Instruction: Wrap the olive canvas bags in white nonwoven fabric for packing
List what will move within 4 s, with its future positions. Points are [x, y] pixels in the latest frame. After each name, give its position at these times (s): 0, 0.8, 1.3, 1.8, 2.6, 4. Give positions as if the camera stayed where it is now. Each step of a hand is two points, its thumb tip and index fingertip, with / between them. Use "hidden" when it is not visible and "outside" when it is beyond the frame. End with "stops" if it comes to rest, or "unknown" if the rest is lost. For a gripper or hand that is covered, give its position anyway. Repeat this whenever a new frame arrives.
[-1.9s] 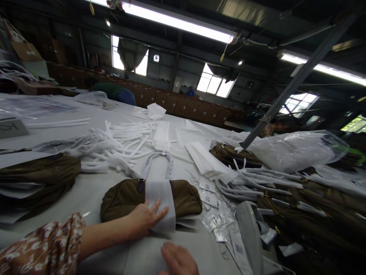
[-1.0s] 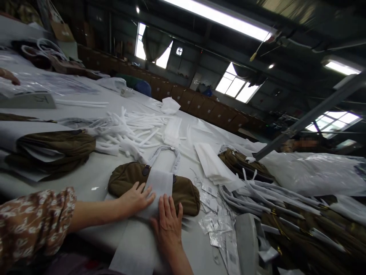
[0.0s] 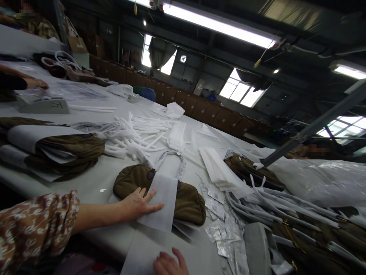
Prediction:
white nonwoven fabric strip: [160, 202] [163, 195] [163, 193] [164, 197] [164, 197] [165, 193]
left hand: [147, 203]/[163, 203] [149, 220]/[162, 197] [155, 207]/[163, 200] [156, 207]/[163, 201] unknown
right hand: [154, 270]/[153, 256] [159, 213]/[161, 198] [168, 222]/[166, 207] [161, 246]/[158, 241] [173, 198]/[170, 201] [166, 183]/[165, 172]

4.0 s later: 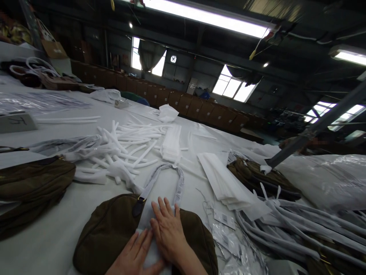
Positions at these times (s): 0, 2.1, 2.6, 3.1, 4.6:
white nonwoven fabric strip: [154, 237] hidden hidden hidden [148, 249]
piece of clear tape: hidden outside outside outside [147, 231]
right hand: [156, 220]/[154, 203] outside outside outside [149, 230]/[151, 233]

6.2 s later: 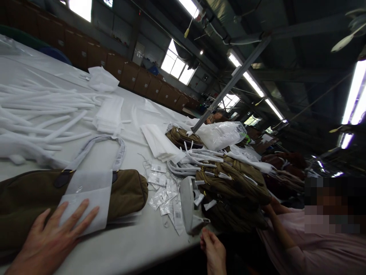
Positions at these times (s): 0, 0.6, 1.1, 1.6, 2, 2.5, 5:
white nonwoven fabric strip: hidden [92, 199] [92, 197] [94, 196] [71, 210] stops
piece of clear tape: [203, 228] [116, 190] [100, 180] hidden hidden hidden hidden
right hand: [200, 231]/[201, 234] [119, 188]/[120, 193] [101, 182]/[103, 174] [114, 211]/[116, 184] [129, 210]/[117, 199] [110, 209]/[109, 189] [154, 183]/[151, 184]

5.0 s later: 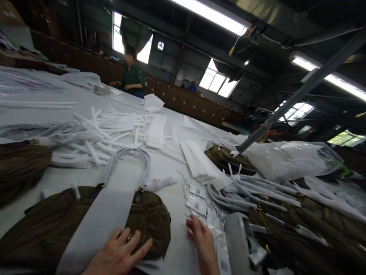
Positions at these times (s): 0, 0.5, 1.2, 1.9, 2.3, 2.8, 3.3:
white hang tag with string: [197, 205] [194, 192] [189, 227] [141, 236] [138, 223] [123, 198] [119, 192]
right hand: [195, 215]/[189, 214] [189, 182]/[188, 184] [187, 206]/[187, 213] [142, 228]/[139, 224] [134, 209]/[134, 211] [121, 187]/[120, 191] [119, 183]/[118, 185]

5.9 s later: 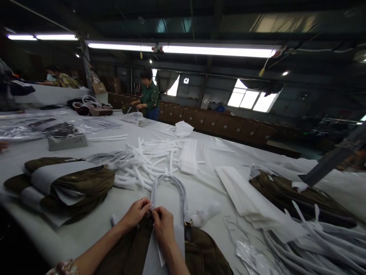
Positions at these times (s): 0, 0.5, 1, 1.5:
white hang tag with string: [161, 252] [164, 252] [147, 218] [154, 203]
left hand: [153, 204]/[151, 208] [152, 206]/[146, 213] [146, 205]/[148, 199] [149, 199]/[153, 197]
right hand: [156, 209]/[152, 215] [155, 209]/[152, 214] [169, 207]/[162, 204] [158, 205]/[156, 200]

